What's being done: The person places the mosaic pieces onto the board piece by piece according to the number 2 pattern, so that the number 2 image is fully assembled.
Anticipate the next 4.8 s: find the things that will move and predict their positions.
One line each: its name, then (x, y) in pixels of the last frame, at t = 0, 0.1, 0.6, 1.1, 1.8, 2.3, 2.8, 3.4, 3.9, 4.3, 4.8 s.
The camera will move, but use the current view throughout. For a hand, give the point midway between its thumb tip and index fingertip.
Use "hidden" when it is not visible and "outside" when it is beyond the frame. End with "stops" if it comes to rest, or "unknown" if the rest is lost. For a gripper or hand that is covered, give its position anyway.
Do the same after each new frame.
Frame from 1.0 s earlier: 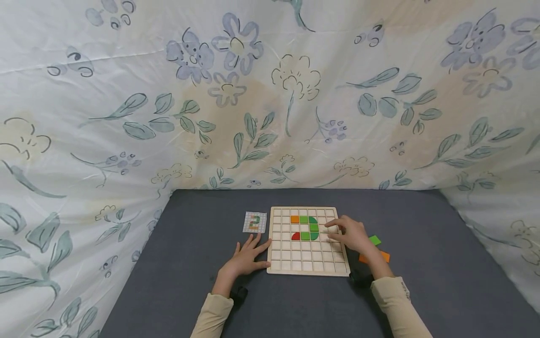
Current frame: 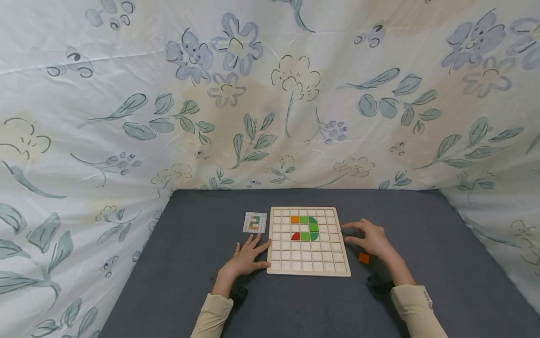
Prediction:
green square mosaic tile: (375, 240) (375, 240) (375, 240) (375, 240) (375, 240) (374, 240) (371, 237) (362, 237) (355, 234) (346, 231) (330, 231)
right hand: (347, 235) (349, 235) (359, 236) (369, 238) (378, 242) (379, 242) (377, 240) (368, 239) (360, 237) (351, 235) (335, 234)

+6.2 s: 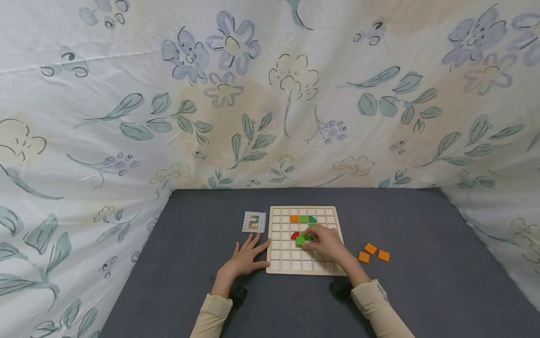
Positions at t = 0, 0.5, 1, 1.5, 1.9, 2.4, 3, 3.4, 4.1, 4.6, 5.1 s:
right hand: (304, 243) (298, 246) (298, 247) (300, 246) (304, 246) (313, 245) (324, 247) (333, 249) (346, 254) (357, 258) (365, 260)

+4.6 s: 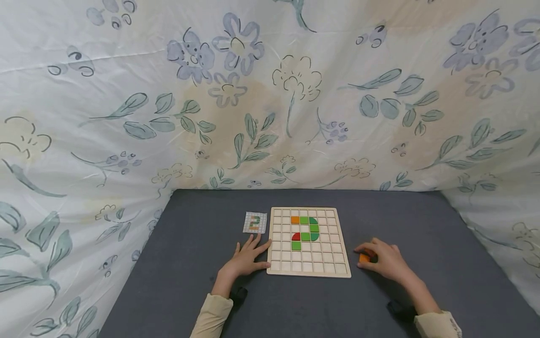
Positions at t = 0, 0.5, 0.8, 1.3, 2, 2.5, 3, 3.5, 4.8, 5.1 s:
orange square mosaic tile: (364, 258) (364, 258) (364, 258) (359, 255) (340, 252) (327, 251) (314, 250) (302, 250) (296, 255) (296, 256)
right hand: (358, 260) (366, 261) (368, 262) (362, 258) (343, 256) (329, 254) (316, 252) (305, 253) (298, 259) (300, 257)

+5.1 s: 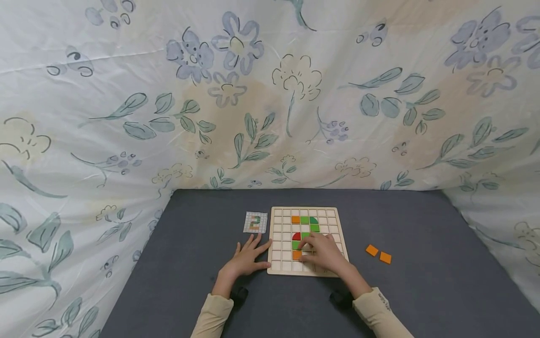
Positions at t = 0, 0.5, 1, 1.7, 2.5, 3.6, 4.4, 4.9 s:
right hand: (300, 257) (308, 254) (316, 252) (330, 251) (344, 250) (364, 252) (376, 253) (378, 254)

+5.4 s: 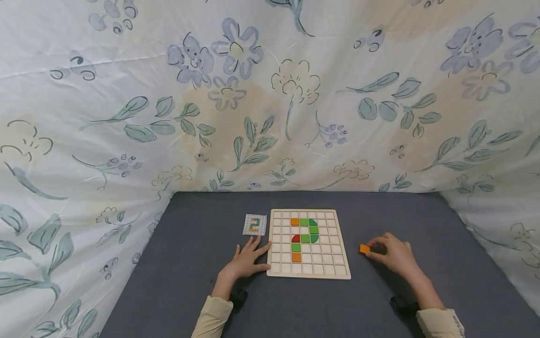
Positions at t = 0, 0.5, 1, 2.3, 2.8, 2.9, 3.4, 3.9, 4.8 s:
orange square mosaic tile: (364, 249) (353, 248) (338, 248) (315, 253) (308, 256) stops
right hand: (371, 252) (359, 251) (344, 252) (319, 256) (312, 259) (311, 259) (310, 261) (313, 260) (328, 257)

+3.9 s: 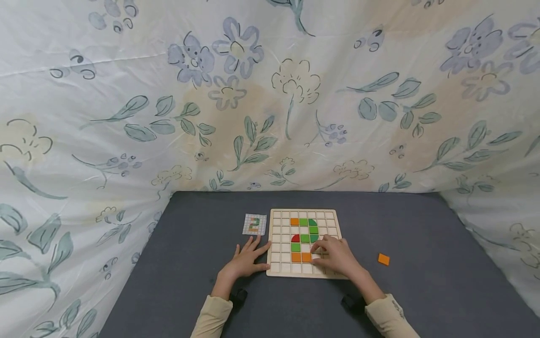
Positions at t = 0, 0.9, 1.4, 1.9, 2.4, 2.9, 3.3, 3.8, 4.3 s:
right hand: (313, 260) (328, 257) (339, 257) (349, 256) (358, 258) (367, 260) (375, 263) (383, 263) (390, 266)

